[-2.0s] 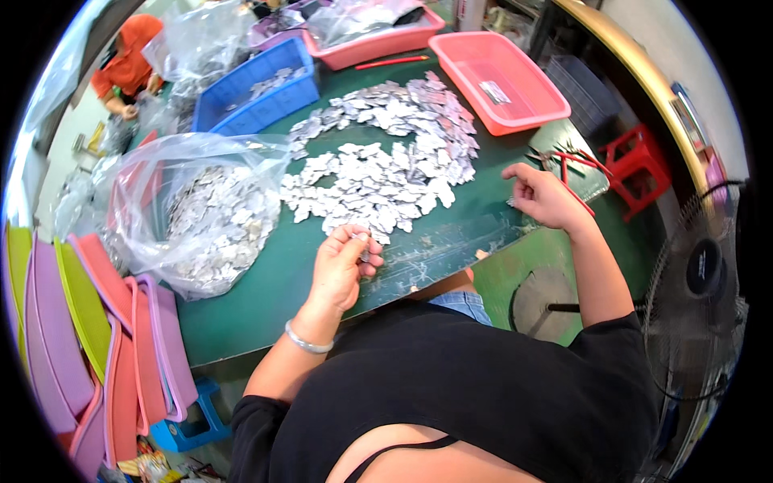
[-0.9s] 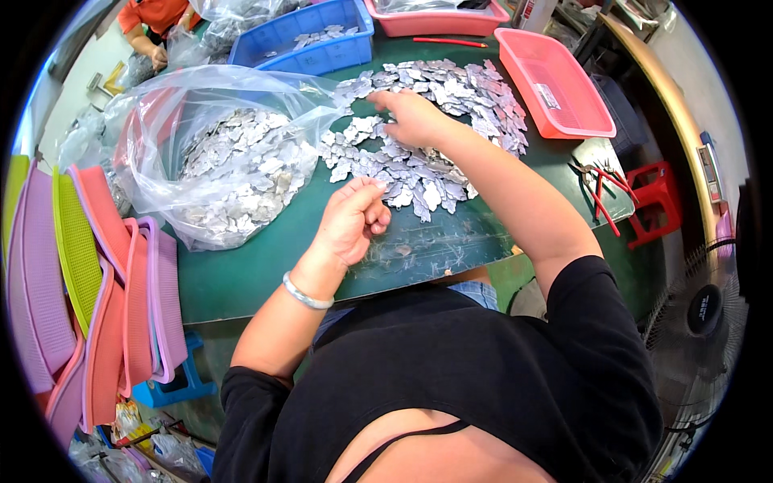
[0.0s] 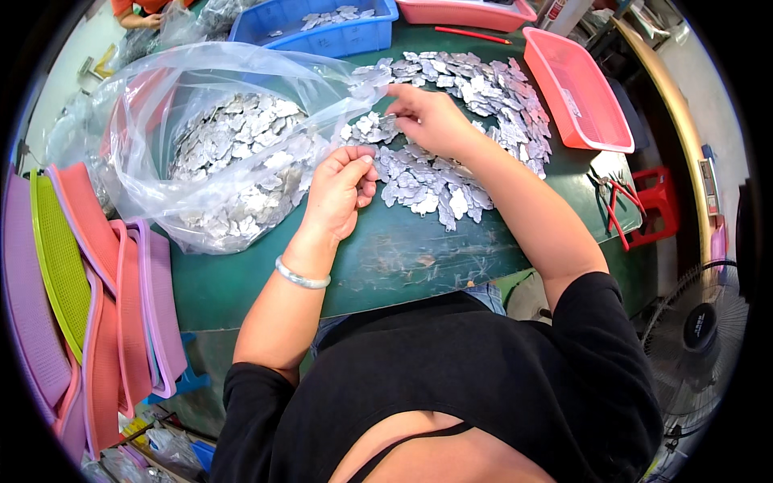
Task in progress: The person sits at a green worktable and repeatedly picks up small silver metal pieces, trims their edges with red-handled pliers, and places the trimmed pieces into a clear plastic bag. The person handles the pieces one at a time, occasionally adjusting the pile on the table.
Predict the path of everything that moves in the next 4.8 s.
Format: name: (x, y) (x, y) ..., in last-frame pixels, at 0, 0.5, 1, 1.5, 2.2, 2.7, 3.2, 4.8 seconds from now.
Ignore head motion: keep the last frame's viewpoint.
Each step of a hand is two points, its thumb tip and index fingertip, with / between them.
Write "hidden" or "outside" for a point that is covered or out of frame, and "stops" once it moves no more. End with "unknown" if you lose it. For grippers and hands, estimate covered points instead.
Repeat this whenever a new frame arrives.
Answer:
handful of silver metal pieces: (361, 185) (362, 179) (357, 181) (363, 175) (375, 190) (381, 189) stops
left hand: (369, 158)/(372, 154) (373, 155)/(370, 153) (359, 149)/(360, 151) (358, 158)/(361, 159) (378, 165)/(384, 160) (385, 163)/(391, 159) stops
right hand: (399, 123)/(384, 93) (397, 147)/(388, 115) (410, 145)/(397, 106) (431, 127)/(420, 95) (428, 162)/(402, 131) (429, 161)/(405, 131) (433, 167)/(403, 140) (437, 153)/(412, 132)

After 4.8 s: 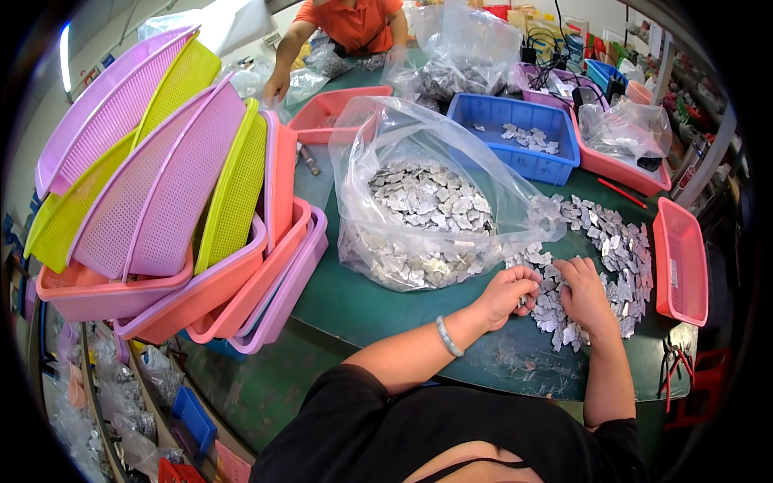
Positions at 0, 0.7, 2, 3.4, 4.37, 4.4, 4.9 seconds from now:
left hand: (535, 283)/(539, 281) (534, 284)/(537, 278) (534, 282)/(531, 281) (522, 270)/(530, 264) (531, 276)/(534, 274) (532, 277)/(535, 275) (527, 272)/(528, 272)
right hand: (569, 287)/(560, 265) (570, 275)/(569, 245) (550, 293)/(549, 246) (542, 317)/(543, 285) (555, 282)/(550, 267) (553, 283)/(549, 268) (561, 276)/(556, 262)

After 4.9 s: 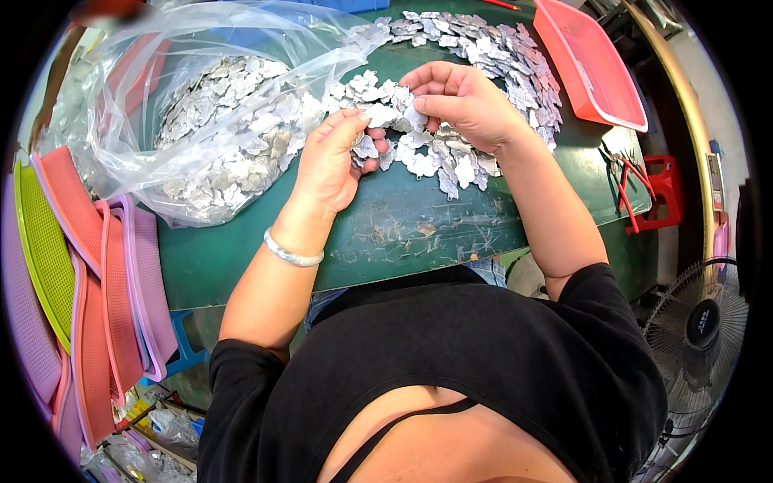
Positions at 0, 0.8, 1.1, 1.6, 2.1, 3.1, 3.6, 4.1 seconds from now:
right hand: (417, 103)/(402, 89) (410, 122)/(391, 81) (413, 110)/(398, 73) (411, 107)/(398, 72) (423, 121)/(399, 87) (419, 121)/(393, 92) (409, 110)/(385, 81) (414, 118)/(377, 87)

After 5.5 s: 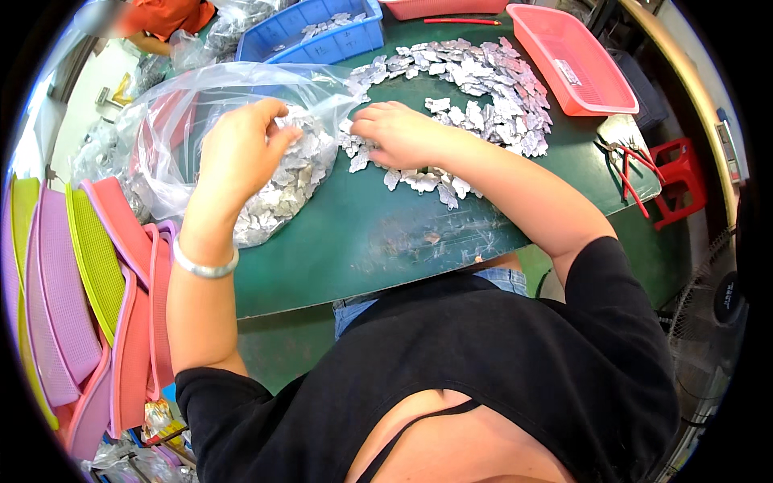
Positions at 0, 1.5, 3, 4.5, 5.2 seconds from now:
handful of silver metal pieces: hidden hidden hidden (402, 146) (368, 147)
pile of silver metal pieces: (453, 121) (455, 129) (460, 135) stops
left hand: (286, 120)/(271, 109) (393, 81)/(383, 63) (390, 113)/(386, 98) (388, 133)/(397, 132) (340, 116)/(391, 118)
right hand: (373, 153)/(359, 130) (414, 81)/(402, 63) (431, 118)/(401, 98) (424, 104)/(409, 84) (427, 116)/(414, 94)

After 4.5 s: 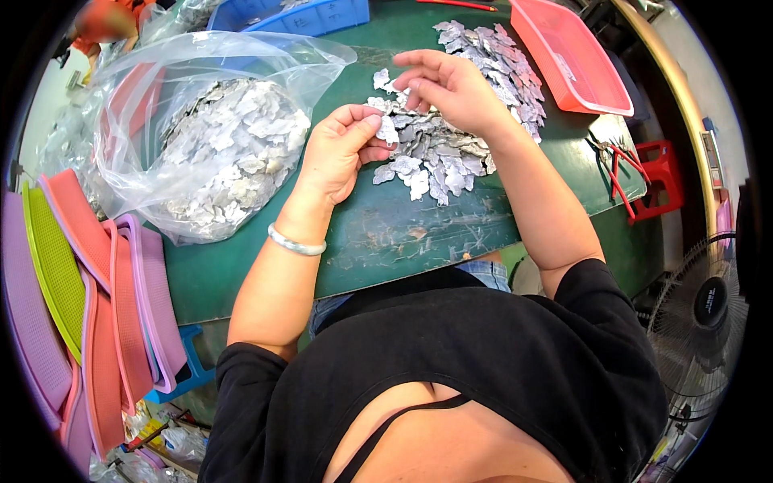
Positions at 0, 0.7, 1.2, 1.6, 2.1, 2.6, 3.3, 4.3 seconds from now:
handful of silver metal pieces: (385, 130) (348, 131) (361, 144) (364, 139) (368, 136) (369, 140) (353, 145) (344, 144)
left hand: (372, 116)/(380, 115) (318, 95)/(376, 99) (365, 112)/(382, 113) (368, 118)/(374, 118) (370, 118)/(377, 114) (372, 121)/(374, 122) (363, 117)/(366, 111) (348, 116)/(349, 109)
right hand: (413, 86)/(397, 63) (414, 99)/(401, 75) (404, 92)/(390, 70) (408, 111)/(390, 75) (404, 87)/(395, 63) (406, 90)/(395, 60) (409, 100)/(394, 66) (393, 121)/(364, 87)

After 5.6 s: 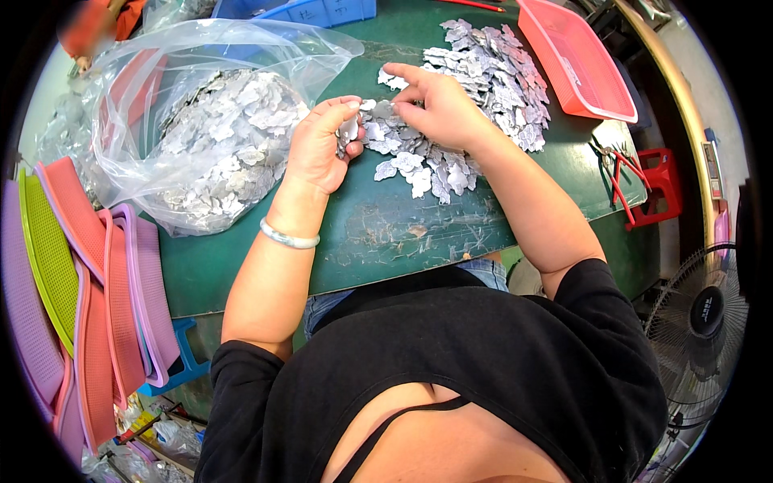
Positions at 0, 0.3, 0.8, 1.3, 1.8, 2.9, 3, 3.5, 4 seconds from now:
left hand: (350, 106)/(354, 100) (365, 110)/(364, 110) (339, 101)/(350, 103) (365, 106)/(369, 112) (353, 106)/(359, 102) (362, 112)/(365, 105) (363, 110)/(366, 106) (369, 112)/(368, 109) (355, 110)/(363, 101)
right hand: (400, 109)/(387, 69) (397, 109)/(385, 71) (403, 104)/(393, 70) (400, 95)/(391, 70) (416, 107)/(397, 77) (406, 99)/(388, 70) (405, 100)/(387, 71) (398, 103)/(386, 68) (411, 118)/(385, 86)

